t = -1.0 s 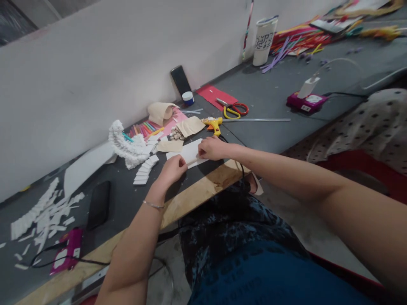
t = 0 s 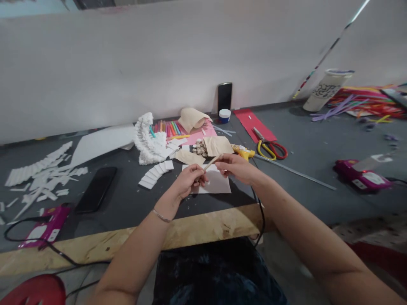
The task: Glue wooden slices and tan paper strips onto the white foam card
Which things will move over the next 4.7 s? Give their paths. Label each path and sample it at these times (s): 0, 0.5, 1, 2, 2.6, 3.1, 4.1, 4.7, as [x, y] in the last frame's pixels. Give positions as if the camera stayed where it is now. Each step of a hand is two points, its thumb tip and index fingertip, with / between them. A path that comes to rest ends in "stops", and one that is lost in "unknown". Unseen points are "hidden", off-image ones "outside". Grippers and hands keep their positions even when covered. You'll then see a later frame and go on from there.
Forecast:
tan paper strip: [211, 164] [214, 164] [216, 164] [219, 162] [221, 167] [219, 168] [204, 180] [205, 175]
left hand: [208, 172]/[204, 173] [208, 168]/[207, 174] [209, 172]/[208, 178] [208, 176]/[211, 179] [204, 176]/[205, 176] [202, 180]/[202, 181] [200, 182]/[202, 182] [204, 173]/[203, 175]
right hand: [214, 165]/[213, 164] [209, 167]/[210, 170] [210, 167]/[212, 170] [211, 166]/[213, 169] [210, 172]/[210, 174] [209, 174]/[209, 175] [208, 181]/[210, 183] [207, 176]/[207, 178]

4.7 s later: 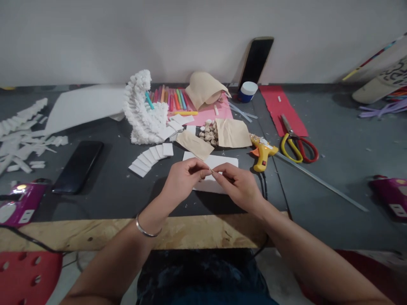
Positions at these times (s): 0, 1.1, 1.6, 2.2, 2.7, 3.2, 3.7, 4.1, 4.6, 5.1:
left hand: [211, 171]/[209, 172] [210, 171]/[211, 173] [213, 171]/[214, 171] [215, 172]/[217, 170] [215, 170]/[213, 170] [216, 169]/[217, 169] [216, 169]/[218, 168] [215, 168]/[214, 167] [215, 170]/[212, 169] [216, 168]/[216, 166]

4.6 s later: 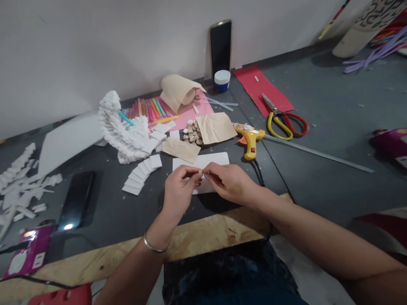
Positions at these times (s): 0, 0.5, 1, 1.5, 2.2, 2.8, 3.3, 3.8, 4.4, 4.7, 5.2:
left hand: [202, 173]/[201, 172] [202, 171]/[203, 168] [204, 177]/[199, 177] [205, 175]/[204, 172] [207, 181]/[196, 181] [205, 177]/[202, 174] [203, 173]/[206, 169] [203, 172]/[202, 170] [206, 173]/[205, 168] [206, 175]/[202, 172] [209, 179]/[200, 180]

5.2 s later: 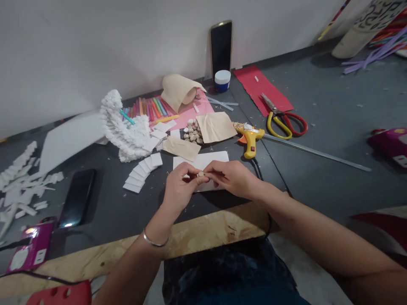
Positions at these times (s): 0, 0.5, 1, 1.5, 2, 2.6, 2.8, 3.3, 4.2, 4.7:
left hand: [209, 177]/[200, 178] [206, 173]/[205, 169] [203, 172]/[205, 166] [205, 173]/[202, 171] [205, 172]/[205, 166] [210, 177]/[199, 175] [209, 175]/[202, 174] [205, 172]/[207, 166] [208, 175]/[204, 165] [207, 173]/[203, 167]

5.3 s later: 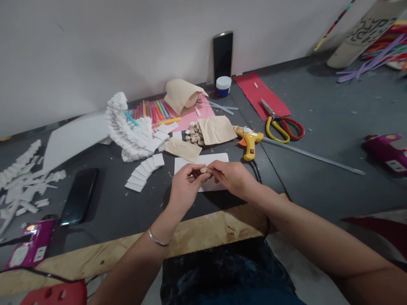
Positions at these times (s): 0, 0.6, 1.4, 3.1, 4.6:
tan paper strip: [203, 170] [203, 169] [203, 170] [190, 167] [181, 164]
yellow hot glue gun: [250, 140] [250, 140] [250, 140] [294, 121] [220, 173]
left hand: [211, 173]/[206, 168] [206, 170]/[207, 166] [207, 170]/[204, 168] [189, 167]/[190, 165] [184, 163]/[184, 163]
right hand: [210, 171]/[209, 175] [209, 169]/[208, 174] [209, 170]/[208, 171] [271, 135]/[278, 127] [208, 183]/[218, 180]

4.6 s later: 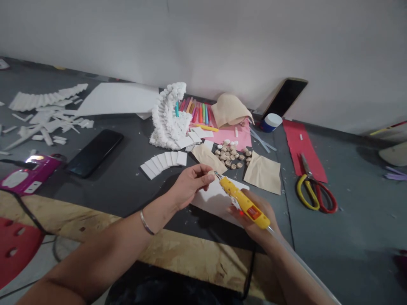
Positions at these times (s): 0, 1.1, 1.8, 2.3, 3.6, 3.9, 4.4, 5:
tan paper strip: [211, 174] [212, 173] [213, 181] [215, 186] [219, 186] [221, 187] [223, 189] [220, 185]
yellow hot glue gun: [245, 204] [266, 191] [300, 183] [313, 199] [326, 192] stops
left hand: [218, 176]/[212, 173] [215, 173]/[211, 173] [226, 194]/[215, 182] [228, 202]/[216, 184] [226, 195]/[218, 184] [227, 196]/[217, 185] [229, 198]/[218, 187] [228, 194]/[218, 184]
right hand: [226, 206]/[236, 209] [246, 191]/[245, 193] [307, 172]/[302, 174] [303, 209]/[298, 198] [244, 192]/[227, 189] [246, 195]/[228, 191] [246, 201]/[229, 196] [250, 192]/[232, 188]

